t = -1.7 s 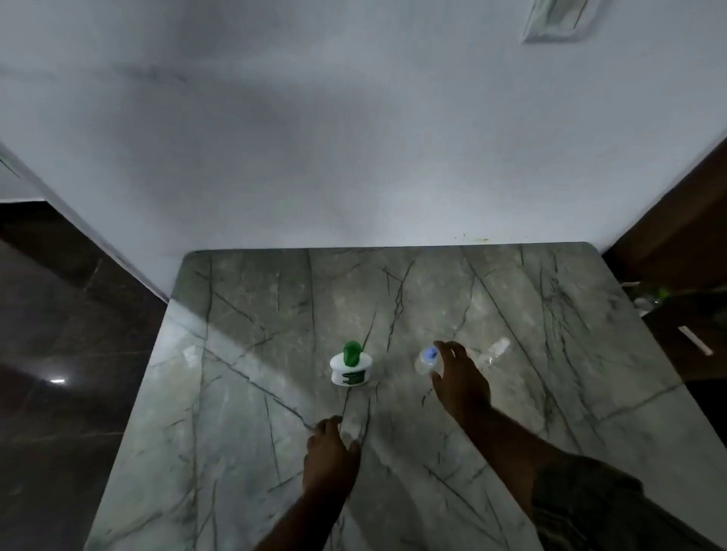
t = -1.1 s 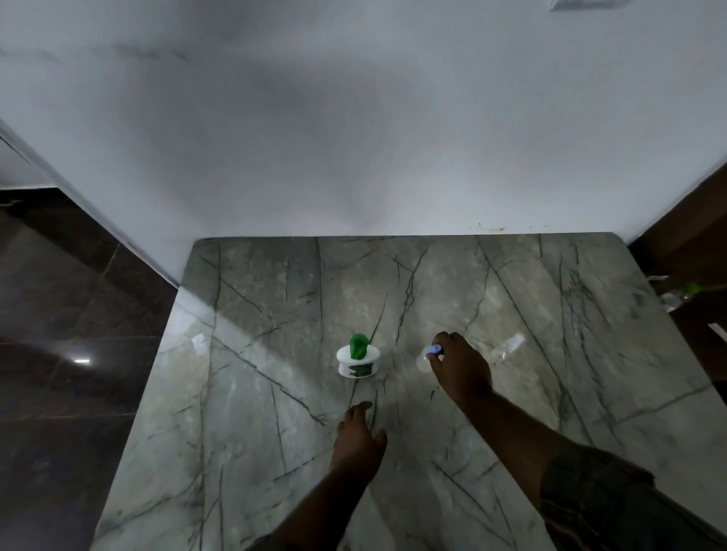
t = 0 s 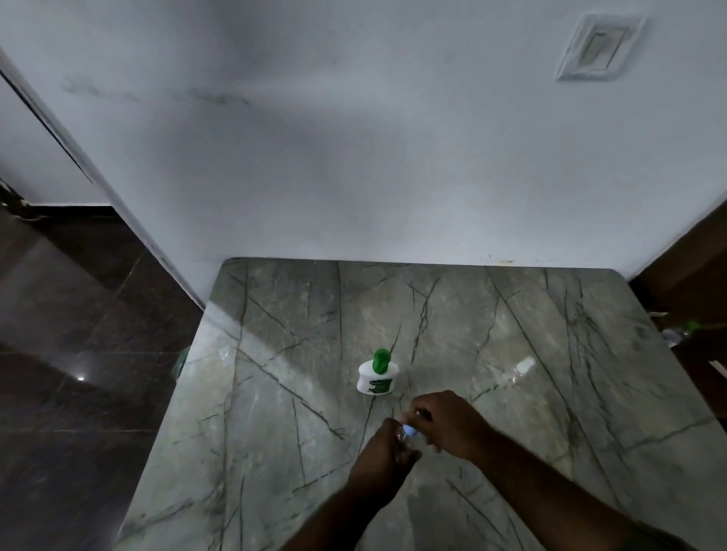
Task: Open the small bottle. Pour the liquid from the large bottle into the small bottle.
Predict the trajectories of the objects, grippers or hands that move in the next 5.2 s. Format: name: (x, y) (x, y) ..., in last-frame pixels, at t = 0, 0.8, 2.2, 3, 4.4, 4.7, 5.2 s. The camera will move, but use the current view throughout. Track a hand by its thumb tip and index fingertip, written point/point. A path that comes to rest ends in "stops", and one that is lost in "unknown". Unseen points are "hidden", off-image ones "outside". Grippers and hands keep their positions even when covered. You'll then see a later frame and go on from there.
small clear plastic bottle: (403, 439) (411, 424) (368, 405) (375, 390) (377, 397) stops
blue spray cap with tube: (410, 429) (473, 374) (502, 386) (502, 386) hidden hidden hidden
left hand: (420, 452)/(407, 431) (429, 438)/(407, 422) (387, 410)/(374, 398) (392, 392)/(384, 387) (388, 400)/(371, 391) (390, 401)/(374, 391) (392, 398)/(377, 388)
right hand: (400, 414)/(414, 422) (467, 385)/(462, 376) (395, 354)/(401, 339) (377, 362)/(377, 353) (376, 369)/(384, 358) stops

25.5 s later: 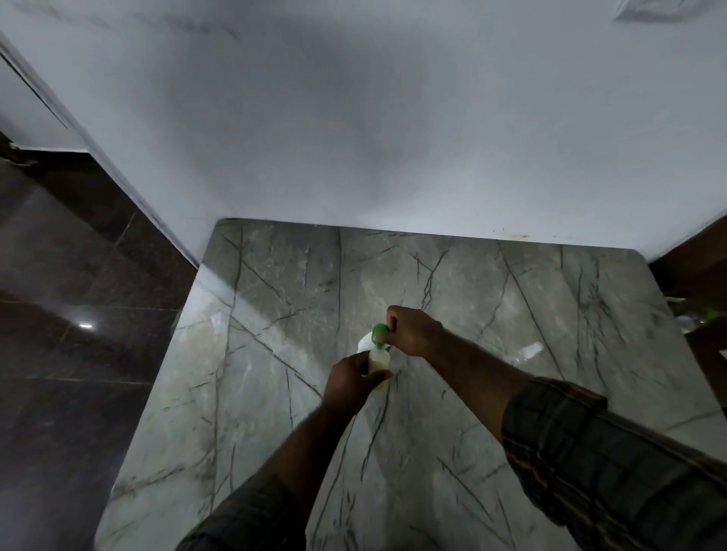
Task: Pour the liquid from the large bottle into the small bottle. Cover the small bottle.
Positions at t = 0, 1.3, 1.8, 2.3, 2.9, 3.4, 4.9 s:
small clear plastic bottle: (379, 362) (379, 363) (381, 361) (378, 363) (374, 367) (378, 375) (407, 383)
blue spray cap with tube: hidden hidden hidden hidden (512, 374) (512, 374) (449, 349)
left hand: (390, 372)/(380, 358) (391, 372)/(381, 358) (393, 371)/(382, 355) (391, 376)/(377, 355) (386, 380)/(379, 360) (391, 390)/(383, 370) (419, 397)/(409, 375)
right hand: (373, 336)/(391, 331) (375, 337)/(394, 331) (377, 333)/(394, 331) (371, 333)/(382, 324) (413, 320)/(421, 333) (512, 385)/(525, 385) (446, 356)/(444, 350)

